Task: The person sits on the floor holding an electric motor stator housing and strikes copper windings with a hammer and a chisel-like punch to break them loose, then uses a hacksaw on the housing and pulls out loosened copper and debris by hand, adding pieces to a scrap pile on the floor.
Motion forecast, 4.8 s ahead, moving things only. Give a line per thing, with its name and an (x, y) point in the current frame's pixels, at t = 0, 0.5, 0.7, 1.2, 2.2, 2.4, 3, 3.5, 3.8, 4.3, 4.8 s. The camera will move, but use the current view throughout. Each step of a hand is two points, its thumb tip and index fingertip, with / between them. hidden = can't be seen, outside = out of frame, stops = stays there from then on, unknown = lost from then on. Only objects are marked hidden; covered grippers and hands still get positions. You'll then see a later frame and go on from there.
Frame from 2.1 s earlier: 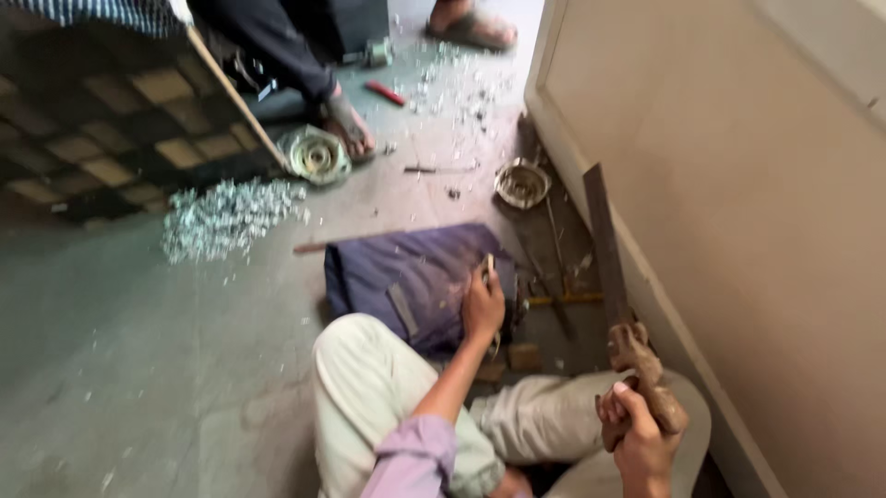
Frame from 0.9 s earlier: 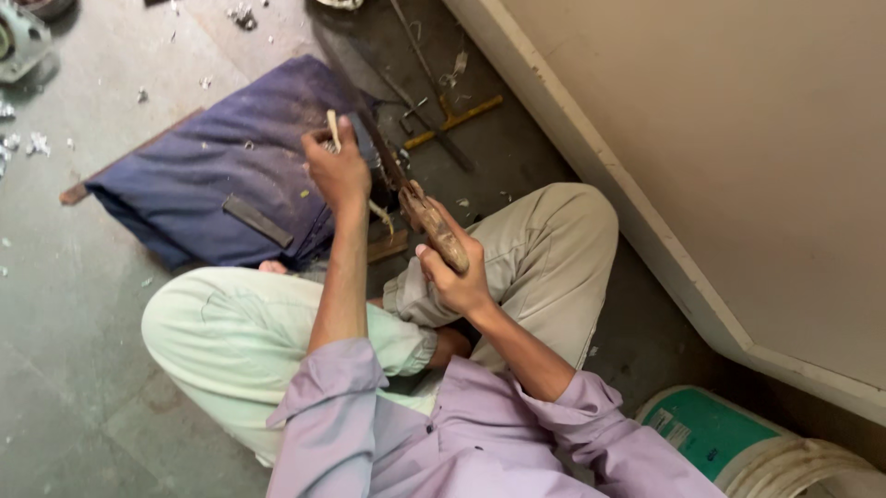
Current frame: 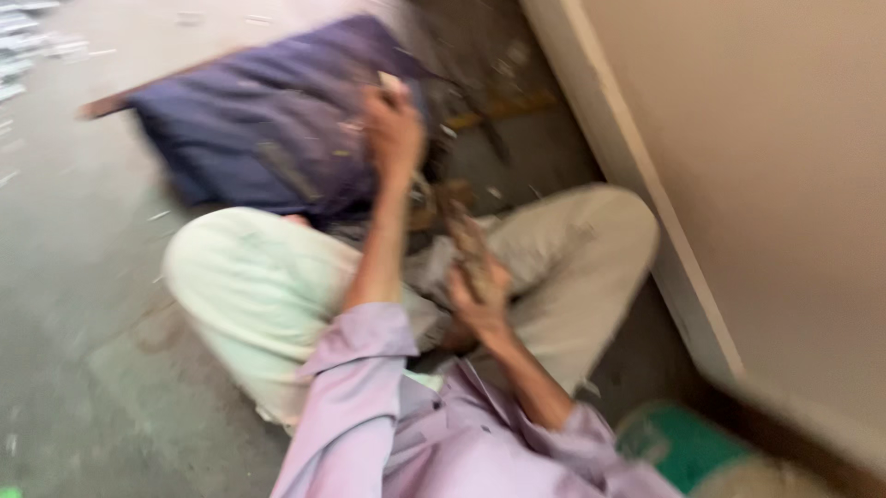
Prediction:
hand saw with wooden handle: (443, 187) (478, 229) (563, 228) (445, 185) (537, 156) (473, 175) (613, 170) (423, 163) (495, 131) (470, 112) (478, 127)
motor stator with white cable: (418, 118) (422, 113) (418, 128) (416, 131) (393, 136) (390, 139) (390, 140) (395, 135) (403, 174) stops
flat dark steel chisel: (288, 172) (288, 172) (288, 172) (288, 172) (288, 172) (288, 172) (288, 172) (288, 172) (288, 172) (249, 187) (354, 126)
left hand: (406, 81)/(394, 92) (389, 78)/(379, 78) (382, 85)/(371, 97) (372, 93)/(365, 105) (361, 102)/(354, 103) (335, 111)/(341, 111) (354, 110)/(353, 110) (356, 113)/(360, 114) (310, 115)/(292, 117) (255, 164)/(234, 161) (350, 129)/(321, 86)
right hand: (461, 266)/(472, 221) (505, 324)/(509, 284) (558, 317)/(583, 272) (459, 272)/(482, 227) (513, 240)/(504, 256) (452, 256)/(465, 222) (517, 265)/(512, 271) (437, 263)/(443, 227) (488, 202)/(513, 152) (486, 141)/(490, 103) (461, 178)/(467, 155)

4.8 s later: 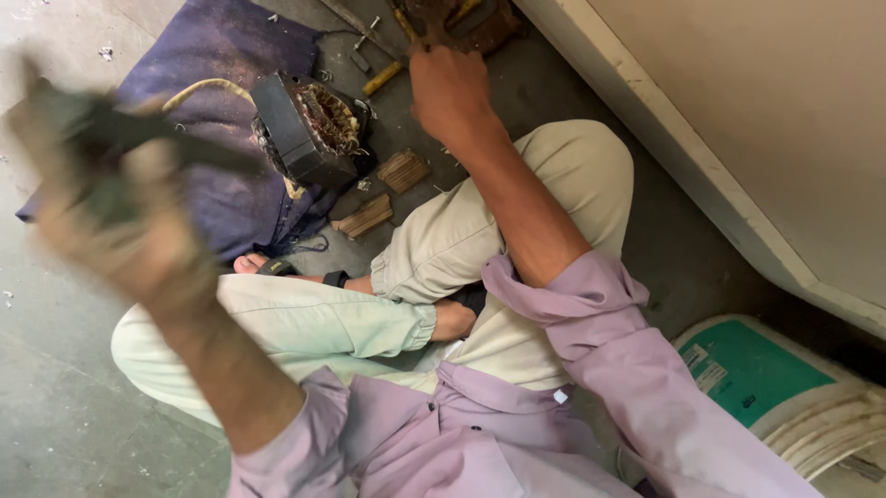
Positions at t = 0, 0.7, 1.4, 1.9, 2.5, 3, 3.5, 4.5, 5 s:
hand saw with wooden handle: (429, 17) (429, 25) (408, 18) (214, 19) stops
flat dark steel chisel: (145, 138) (290, 67) (265, 77) (278, 77) (262, 108) (271, 83) (287, 76) (290, 89) (283, 77)
flanged metal shaft hammer: hidden hidden hidden hidden hidden (724, 312) (320, 169) (298, 199) (354, 164)
left hand: (158, 137)/(72, 92) (300, 86)/(264, 38) (282, 89)/(249, 51) (295, 102)/(252, 61) (268, 127)/(259, 102) (287, 100)/(248, 65) (305, 95)/(278, 63) (314, 92)/(271, 53) (305, 107)/(263, 55)
right hand: (423, 100)/(421, 66) (421, 101)/(416, 68) (454, 42)/(456, 16) (434, 115)/(431, 105) (598, 259)/(610, 246) (681, 319)/(711, 290) (315, 222)/(337, 192) (303, 222)/(320, 186) (362, 195)/(397, 186)

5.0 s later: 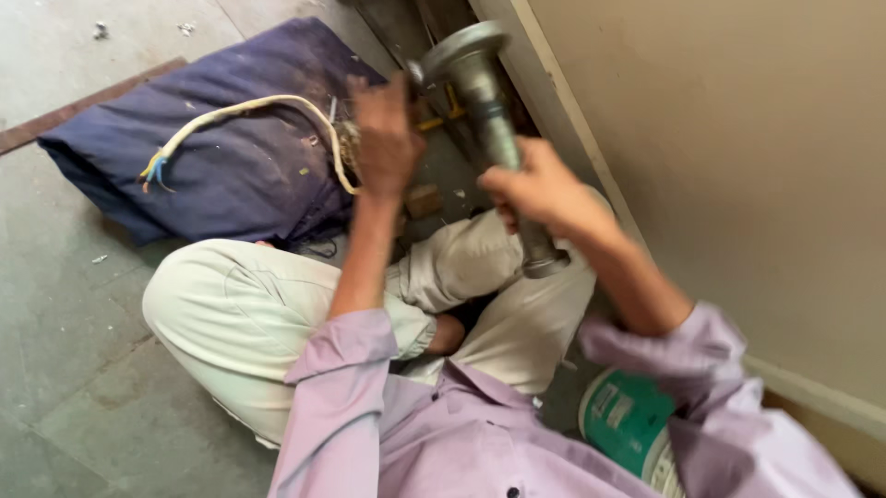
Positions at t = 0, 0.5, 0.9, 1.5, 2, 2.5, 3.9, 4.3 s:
flat dark steel chisel: (401, 90) (397, 94) (408, 92) (402, 98) (404, 99) (381, 99) (384, 89) (372, 95)
flanged metal shaft hammer: (501, 149) (491, 129) outside (525, 132) (531, 133) (507, 197) (479, 210) (477, 213)
left hand: (404, 116)/(404, 71) (417, 109)/(410, 76) (413, 120)/(407, 77) (414, 114)/(402, 84) (407, 124)/(402, 86) (379, 93)/(371, 91) (409, 83)/(397, 79) (390, 97)/(374, 65)
right hand: (506, 169)/(519, 172) (492, 159)/(498, 136) (622, 63)/(636, 63) (501, 162)/(510, 151) (521, 161)/(528, 143) (490, 219)/(493, 212) (466, 230)/(468, 226) (463, 232)/(465, 225)

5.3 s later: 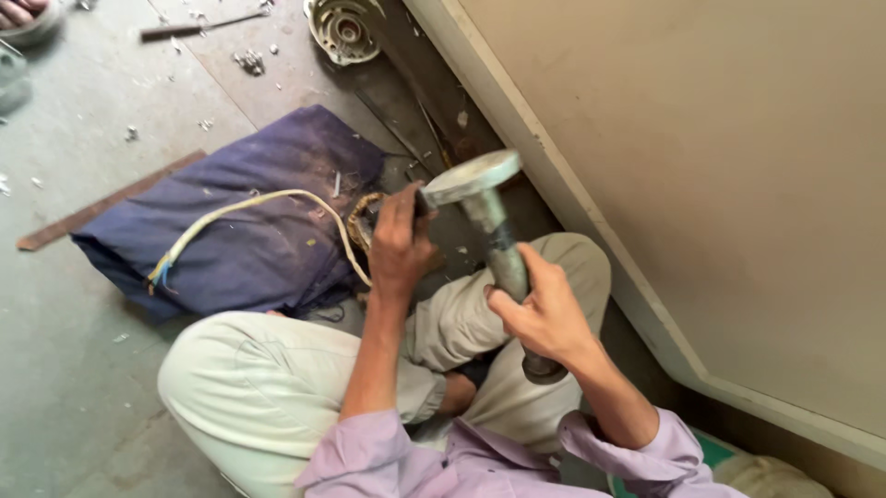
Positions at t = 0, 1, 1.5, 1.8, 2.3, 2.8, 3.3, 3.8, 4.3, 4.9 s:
flat dark steel chisel: (406, 206) (419, 210) (422, 218) (410, 207) (411, 197) (412, 187) (401, 182) (333, 169) (336, 245) (354, 242)
flanged metal shaft hammer: (504, 263) (668, 230) (697, 234) (516, 280) (491, 272) (496, 251) (653, 206) (470, 231) (496, 232) (506, 230)
left hand: (426, 211)/(416, 182) (428, 219)/(423, 189) (431, 222)/(427, 195) (419, 217)/(414, 185) (419, 212)/(412, 177) (417, 197)/(410, 163) (420, 179)/(399, 160) (359, 163)/(335, 174) (363, 214)/(338, 226) (378, 257)/(342, 263)
right hand: (489, 292)/(494, 269) (598, 283)/(608, 267) (609, 294)/(618, 280) (514, 303)/(523, 279) (493, 293)/(503, 278) (496, 279)/(507, 263) (551, 227)/(575, 221) (448, 242)/(456, 242) (469, 238)/(476, 248) (478, 237)/(485, 250)

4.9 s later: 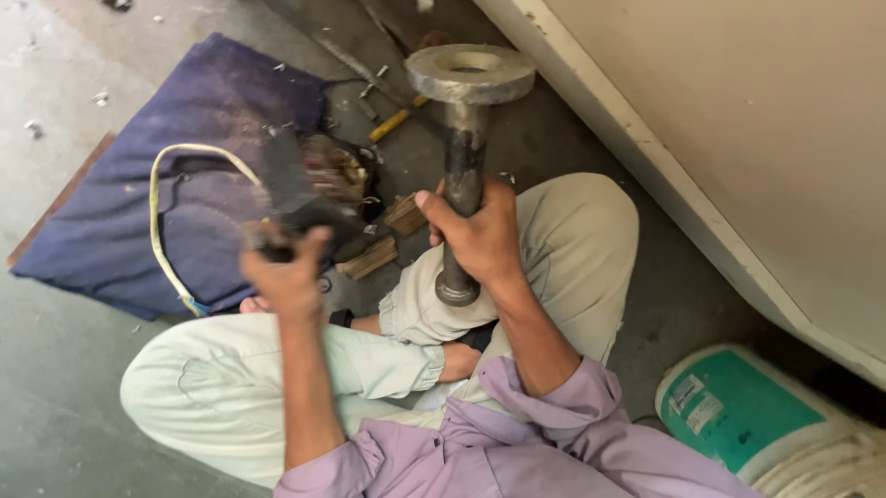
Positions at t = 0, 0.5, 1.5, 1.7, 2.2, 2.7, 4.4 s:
motor stator with white cable: (321, 183) (315, 199) stops
flat dark steel chisel: (284, 214) (252, 285) (320, 183) (330, 201) (344, 168) (354, 160) (384, 154)
flanged metal shaft hammer: (464, 177) (465, 179) (466, 190) (480, 235) (447, 278) (442, 293) (583, 333)
left hand: (318, 227)/(277, 242) (244, 247)/(257, 260) (356, 186)/(317, 139) (352, 208)/(319, 154) (366, 180)/(345, 153) (374, 176)/(356, 148) (387, 176)/(369, 141)
right hand: (422, 197)/(437, 211) (424, 194)/(438, 207) (444, 212)/(442, 196) (457, 261)/(456, 226) (414, 302)/(433, 235) (427, 310)/(447, 263) (517, 385)/(531, 350)

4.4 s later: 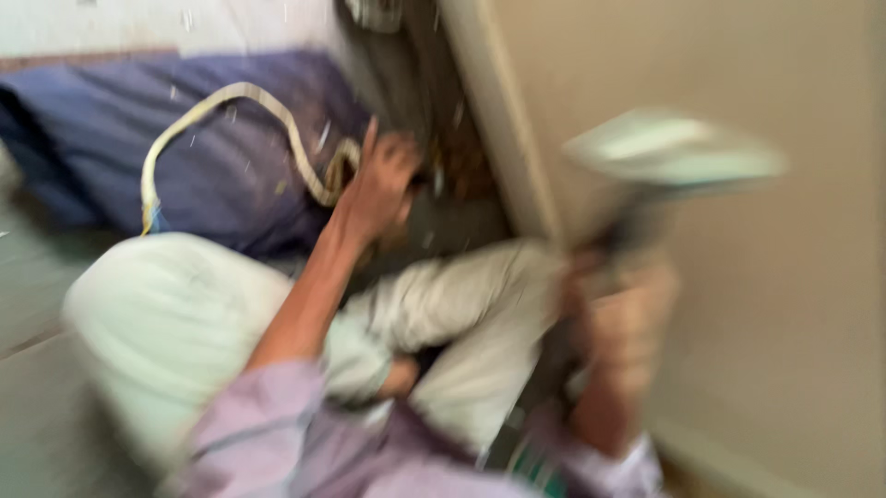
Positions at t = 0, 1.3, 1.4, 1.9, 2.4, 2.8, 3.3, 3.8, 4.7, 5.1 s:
flat dark steel chisel: (418, 177) (378, 182) (375, 179) (358, 188) (385, 192) (390, 191) (393, 196) (370, 211) (307, 251) (368, 229)
flanged metal shaft hammer: (623, 235) (452, 256) (451, 256) (445, 252) (505, 269) (469, 277) (492, 271) (449, 283) (492, 262) (491, 264)
left hand: (407, 193)/(417, 163) (400, 199)/(387, 180) (397, 201)/(384, 182) (382, 205)/(373, 180) (403, 210)/(394, 179) (410, 206)/(403, 176) (410, 208)/(403, 180) (405, 194)/(411, 156) (329, 250)/(302, 229) (385, 235)/(364, 211)
right hand: (564, 282)/(579, 258) (437, 246)/(433, 255) (437, 246)/(433, 255) (438, 252)/(431, 250) (497, 267)/(493, 259) (470, 269)/(468, 268) (495, 258)/(485, 269) (457, 244)/(453, 261) (509, 264)/(468, 260) (506, 268)/(468, 265)

